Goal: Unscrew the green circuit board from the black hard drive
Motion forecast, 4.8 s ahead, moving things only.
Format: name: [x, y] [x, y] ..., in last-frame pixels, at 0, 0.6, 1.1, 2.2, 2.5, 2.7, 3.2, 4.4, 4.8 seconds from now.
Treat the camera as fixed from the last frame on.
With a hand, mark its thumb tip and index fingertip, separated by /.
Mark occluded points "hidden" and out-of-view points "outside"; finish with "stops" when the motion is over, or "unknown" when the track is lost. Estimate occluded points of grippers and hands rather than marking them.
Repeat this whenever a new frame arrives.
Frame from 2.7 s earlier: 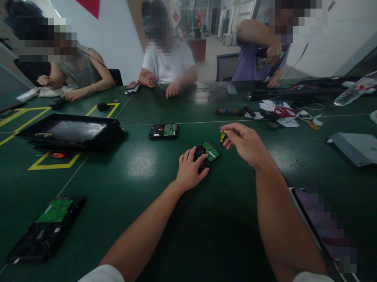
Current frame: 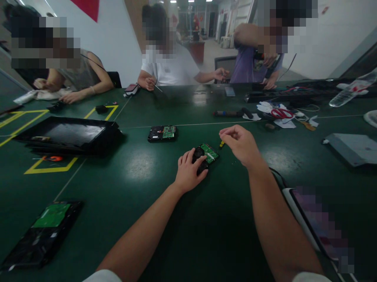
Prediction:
right hand: [221, 135]/[224, 135] [219, 134]/[213, 139] [217, 135]/[217, 143] [220, 133]/[214, 136] [219, 135]/[220, 137] [220, 135]/[219, 137] [222, 134]/[216, 134] [217, 138]/[220, 140] [220, 135]/[216, 139]

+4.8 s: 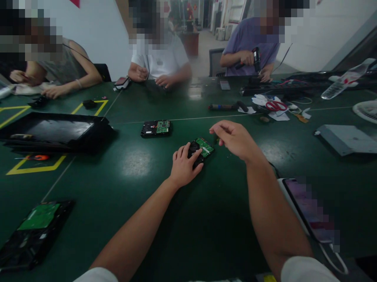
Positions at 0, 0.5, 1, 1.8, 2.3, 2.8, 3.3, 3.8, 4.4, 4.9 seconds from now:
small yellow and black screwdriver: [214, 139] [215, 136] [210, 134] [232, 145] [233, 154] [246, 164] [234, 160] [216, 166] [219, 164] [226, 164]
black hard drive with green circuit board: [200, 152] [199, 152] [200, 152] [203, 161] [202, 167] [200, 167] [195, 164] stops
left hand: [201, 163]/[201, 149] [201, 163]/[201, 149] [201, 163]/[201, 150] [200, 173]/[205, 159] [206, 183]/[205, 167] [199, 181]/[202, 168] [193, 176]/[198, 163] [207, 182]/[206, 170] [204, 181]/[206, 167] [203, 180]/[206, 166]
right hand: [214, 127]/[210, 131] [215, 127]/[210, 129] [210, 125]/[208, 130] [224, 145]/[227, 132] [224, 156]/[236, 140] [237, 156]/[237, 150] [229, 157]/[228, 156] [210, 164]/[209, 164] [212, 162]/[211, 163] [216, 163]/[215, 159]

